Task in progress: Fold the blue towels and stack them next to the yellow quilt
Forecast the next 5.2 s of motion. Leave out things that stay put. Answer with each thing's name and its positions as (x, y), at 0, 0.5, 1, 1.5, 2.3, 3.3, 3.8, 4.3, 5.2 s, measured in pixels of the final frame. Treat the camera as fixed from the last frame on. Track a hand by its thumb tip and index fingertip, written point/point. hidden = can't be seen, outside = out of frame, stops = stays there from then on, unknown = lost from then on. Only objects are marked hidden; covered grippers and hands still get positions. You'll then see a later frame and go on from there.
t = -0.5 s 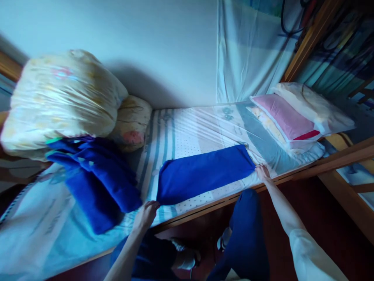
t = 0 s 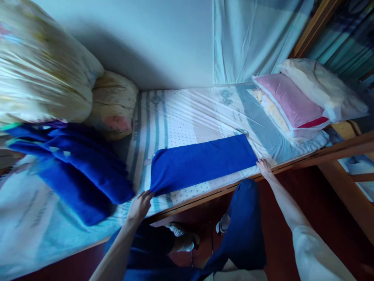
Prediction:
blue towel: (205, 162) (202, 165) (195, 155) (198, 151) (190, 157) (179, 154) (179, 153) (183, 149) (188, 150)
right hand: (258, 164)/(254, 165) (254, 164)/(249, 162) (188, 175)/(184, 167) (225, 162)/(221, 156) (246, 154)/(245, 148) (202, 169)/(204, 159) stops

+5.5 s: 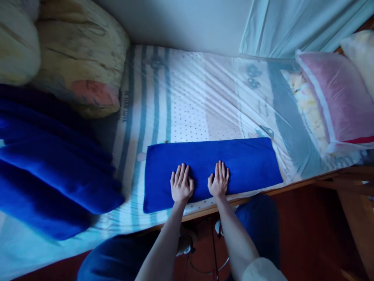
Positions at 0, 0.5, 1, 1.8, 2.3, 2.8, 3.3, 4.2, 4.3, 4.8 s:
blue towel: (213, 170) (213, 170) (213, 170) (213, 170) (213, 170) (213, 170) (235, 180) (247, 183) (249, 188) outside
left hand: (190, 176)/(189, 163) (191, 177)/(189, 163) (191, 177)/(189, 163) (191, 176)/(189, 163) (191, 177)/(189, 163) (190, 177)/(189, 164) (194, 169)/(193, 160) (218, 144)/(220, 145) (218, 144)/(222, 145) (215, 160)/(217, 156)
right hand: (213, 174)/(217, 161) (227, 166)/(227, 155) (253, 149)/(258, 140) (260, 140)/(267, 136) (226, 195)/(224, 199) (225, 190)/(227, 199) (223, 190)/(225, 195) (224, 191)/(224, 196) (225, 191)/(225, 196) (234, 222)/(234, 225)

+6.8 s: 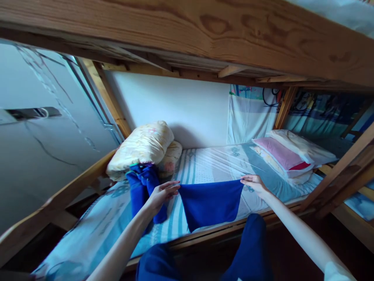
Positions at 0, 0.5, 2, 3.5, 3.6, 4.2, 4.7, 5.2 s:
blue towel: (211, 203) (210, 186) (209, 206) stops
left hand: (180, 186)/(179, 182) (189, 166)/(187, 167) (192, 218)/(191, 220) (189, 192)/(190, 191) (189, 192)/(191, 190) (191, 186)/(192, 186) (204, 191)/(202, 187) (204, 194)/(201, 188)
right hand: (240, 181)/(241, 178) (227, 165)/(228, 162) (228, 214)/(227, 214) (219, 185)/(219, 186) (220, 185)/(220, 185) (220, 183)/(220, 182) (209, 192)/(209, 186) (208, 193)/(210, 186)

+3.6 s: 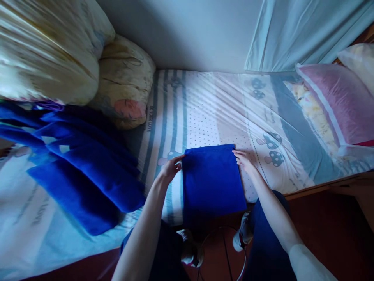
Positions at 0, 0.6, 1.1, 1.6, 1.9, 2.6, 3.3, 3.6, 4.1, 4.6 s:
left hand: (181, 159)/(184, 155) (184, 150)/(186, 147) (206, 160)/(202, 150) (207, 163)/(202, 152) (196, 176)/(193, 164) (200, 202)/(195, 189) (193, 215)/(191, 203) (187, 213)/(186, 207) (190, 216)/(190, 210) (189, 221)/(189, 216)
right hand: (232, 153)/(231, 151) (233, 149)/(232, 145) (214, 162)/(214, 150) (213, 161)/(215, 150) (226, 171)/(226, 160) (226, 193)/(227, 180) (245, 199)/(243, 190) (247, 200)/(245, 198) (243, 203)/(244, 204) (244, 203)/(247, 206)

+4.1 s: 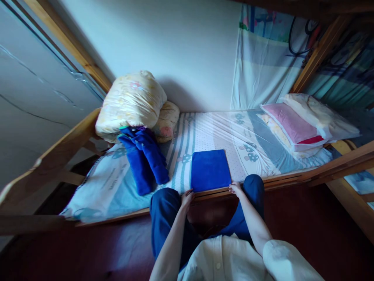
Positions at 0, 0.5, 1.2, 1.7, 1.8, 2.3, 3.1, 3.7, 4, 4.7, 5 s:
left hand: (193, 192)/(193, 189) (192, 195)/(192, 192) (192, 183)/(190, 182) stops
right hand: (228, 184)/(229, 184) (229, 183)/(230, 184) (227, 178)/(228, 176) (228, 177)/(228, 176) (229, 177)/(228, 176) (229, 177)/(229, 178) (229, 178)/(229, 179) (228, 179)/(228, 179) (228, 179)/(228, 180) (227, 177)/(224, 176) (221, 185)/(220, 179)

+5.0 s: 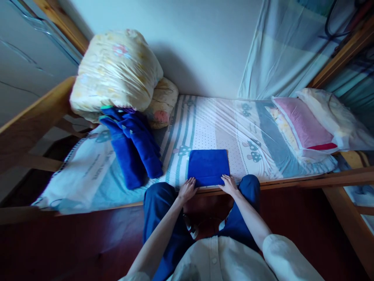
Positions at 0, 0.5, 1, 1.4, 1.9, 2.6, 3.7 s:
left hand: (196, 187)/(197, 180) (190, 185)/(196, 180) (186, 184)/(191, 180) (187, 178)/(186, 179) (187, 177)/(186, 179) (191, 179)/(191, 173) (190, 192)/(196, 182)
right hand: (220, 184)/(219, 177) (227, 180)/(222, 178) (228, 181)/(224, 177) (227, 174)/(226, 175) (226, 174)/(226, 175) (226, 175)/(225, 170) (226, 184)/(221, 181)

